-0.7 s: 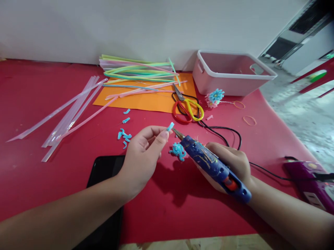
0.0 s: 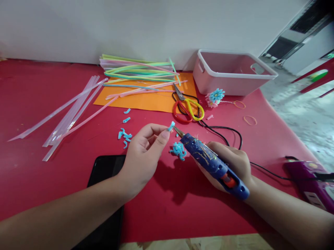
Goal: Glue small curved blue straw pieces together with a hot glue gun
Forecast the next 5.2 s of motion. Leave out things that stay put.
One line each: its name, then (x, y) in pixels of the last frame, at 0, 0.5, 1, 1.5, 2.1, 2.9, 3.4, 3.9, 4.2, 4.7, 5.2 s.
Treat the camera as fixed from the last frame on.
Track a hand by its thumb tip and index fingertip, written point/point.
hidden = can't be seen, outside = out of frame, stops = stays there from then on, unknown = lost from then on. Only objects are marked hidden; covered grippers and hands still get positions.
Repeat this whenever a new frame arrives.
blue hot glue gun: (211, 162) (209, 163) (215, 161) (214, 164) (216, 160) (210, 158) (209, 159) (207, 159) (203, 158) (202, 159) (200, 161)
left hand: (170, 131)/(167, 136) (171, 133)/(170, 137) (174, 132)/(174, 140) (171, 132)/(172, 139) (168, 130)/(169, 137) (166, 129)/(168, 137) (166, 131)/(167, 141) (165, 130)/(164, 140) stops
right hand: (198, 159)/(202, 159) (197, 162)/(200, 160) (200, 158)/(204, 158) (200, 160)/(205, 161) (200, 157)/(204, 157) (197, 157)/(201, 156) (198, 159)/(201, 159) (198, 160)/(202, 161) (199, 158)/(197, 157) (198, 160)/(194, 157) (199, 160)/(193, 158)

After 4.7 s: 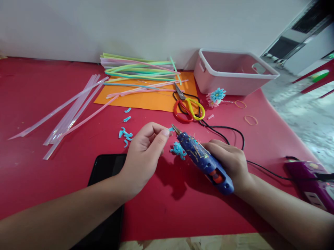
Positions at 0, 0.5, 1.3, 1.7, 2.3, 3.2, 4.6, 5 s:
left hand: (167, 130)/(165, 141) (167, 130)/(165, 141) (169, 130)/(170, 135) (168, 129)/(170, 137) stops
right hand: (199, 159)/(195, 156) (200, 160)/(194, 158) (201, 156)/(203, 157) (203, 156)/(199, 154) (202, 156)/(197, 154) (201, 160)/(197, 157) (202, 155)/(196, 155) (203, 154)/(199, 154)

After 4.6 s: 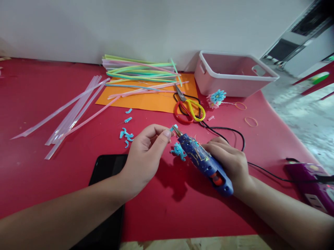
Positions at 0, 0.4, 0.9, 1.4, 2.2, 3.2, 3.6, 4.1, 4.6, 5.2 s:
blue hot glue gun: (203, 160) (206, 157) (204, 155) (201, 163) (201, 163) (208, 158) (204, 159) (203, 161) (234, 133) (229, 130)
small curved blue straw piece: (173, 128) (173, 127) (173, 126) (175, 127) (175, 128) (174, 127) (173, 129) (174, 128) (200, 156) (198, 160)
left hand: (169, 131)/(169, 141) (168, 130)/(169, 139) (168, 130)/(170, 138) (170, 131)/(171, 140) (170, 131)/(171, 140) (171, 131)/(172, 138) (170, 132)/(170, 140) (170, 131)/(171, 140) (199, 153)/(189, 165) (194, 159)/(187, 168)
right hand: (202, 156)/(196, 156) (203, 155)/(199, 155) (202, 155)/(199, 153) (202, 157)/(196, 156) (200, 160)/(195, 158) (201, 158)/(199, 155) (202, 156)/(197, 156) (201, 159)/(194, 158) (207, 148)/(203, 144) (204, 156)/(205, 143)

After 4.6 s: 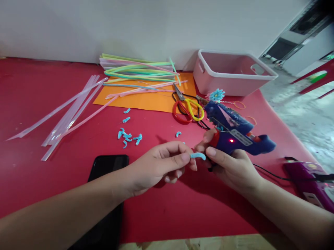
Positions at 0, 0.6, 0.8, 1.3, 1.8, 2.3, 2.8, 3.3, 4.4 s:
blue hot glue gun: (232, 132) (228, 129) (227, 128) (229, 145) (229, 157) (227, 161) (223, 163) (214, 162) (206, 167)
small curved blue straw piece: (198, 156) (197, 160) (196, 156) (177, 129) (182, 132) (180, 131) (179, 132) (175, 132) (173, 131)
left hand: (197, 153)/(187, 165) (193, 159)/(186, 168) (191, 154)/(186, 165) (173, 135)/(174, 139) (177, 137)/(178, 141) (176, 136)/(177, 141) (176, 137)/(177, 143) (171, 136)/(172, 146) (169, 137)/(167, 150)
right hand: (205, 147)/(202, 144) (202, 156)/(204, 143) (202, 151)/(203, 141) (200, 155)/(198, 153) (201, 158)/(205, 165) (200, 160)/(205, 166) (199, 163)/(205, 167) (199, 166)/(202, 164) (201, 168)/(197, 162)

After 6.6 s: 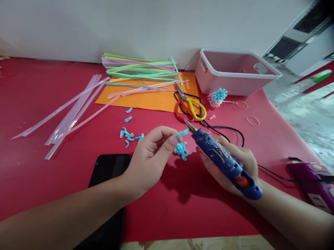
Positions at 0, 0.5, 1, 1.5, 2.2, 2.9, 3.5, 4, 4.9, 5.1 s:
blue hot glue gun: (219, 163) (223, 163) (222, 162) (221, 166) (221, 168) (222, 168) (220, 167) (218, 167) (208, 163) (207, 162)
small curved blue straw piece: (184, 133) (186, 138) (185, 136) (184, 137) (182, 134) (182, 133) (182, 133) (180, 133) (176, 130) (175, 129)
left hand: (179, 136)/(179, 143) (181, 140)/(181, 148) (178, 139)/(179, 147) (178, 138)/(181, 146) (177, 136)/(180, 144) (178, 135)/(179, 143) (177, 136)/(179, 143) (176, 136)/(177, 144) (170, 131)/(168, 144) (170, 130)/(167, 143)

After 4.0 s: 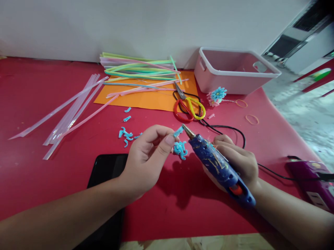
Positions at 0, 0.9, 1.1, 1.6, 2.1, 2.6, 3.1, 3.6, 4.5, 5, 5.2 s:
blue hot glue gun: (217, 167) (207, 163) (206, 162) (207, 161) (203, 163) (206, 161) (208, 159) (220, 162) (235, 134) (228, 132) (226, 131)
small curved blue straw piece: (178, 132) (174, 129) (174, 128) (176, 127) (177, 128) (178, 124) (178, 124) (179, 124) (201, 151) (199, 149) (200, 147)
left hand: (175, 136)/(176, 143) (169, 130)/(166, 144) (169, 130)/(166, 143) (173, 129)/(171, 139) (172, 130)/(171, 139) (174, 127)/(175, 132) (177, 126)/(175, 133) (176, 129)/(176, 134) (201, 155)/(195, 164) (195, 150)/(190, 157) (195, 154)/(192, 150)
right hand: (205, 160)/(207, 165) (206, 160)/(200, 156) (205, 159)/(200, 156) (207, 158)/(201, 156) (205, 159)/(199, 155) (206, 156)/(201, 154) (205, 157)/(201, 154) (207, 155)/(205, 155) (207, 148)/(209, 155) (205, 146)/(207, 155) (205, 143)/(211, 157)

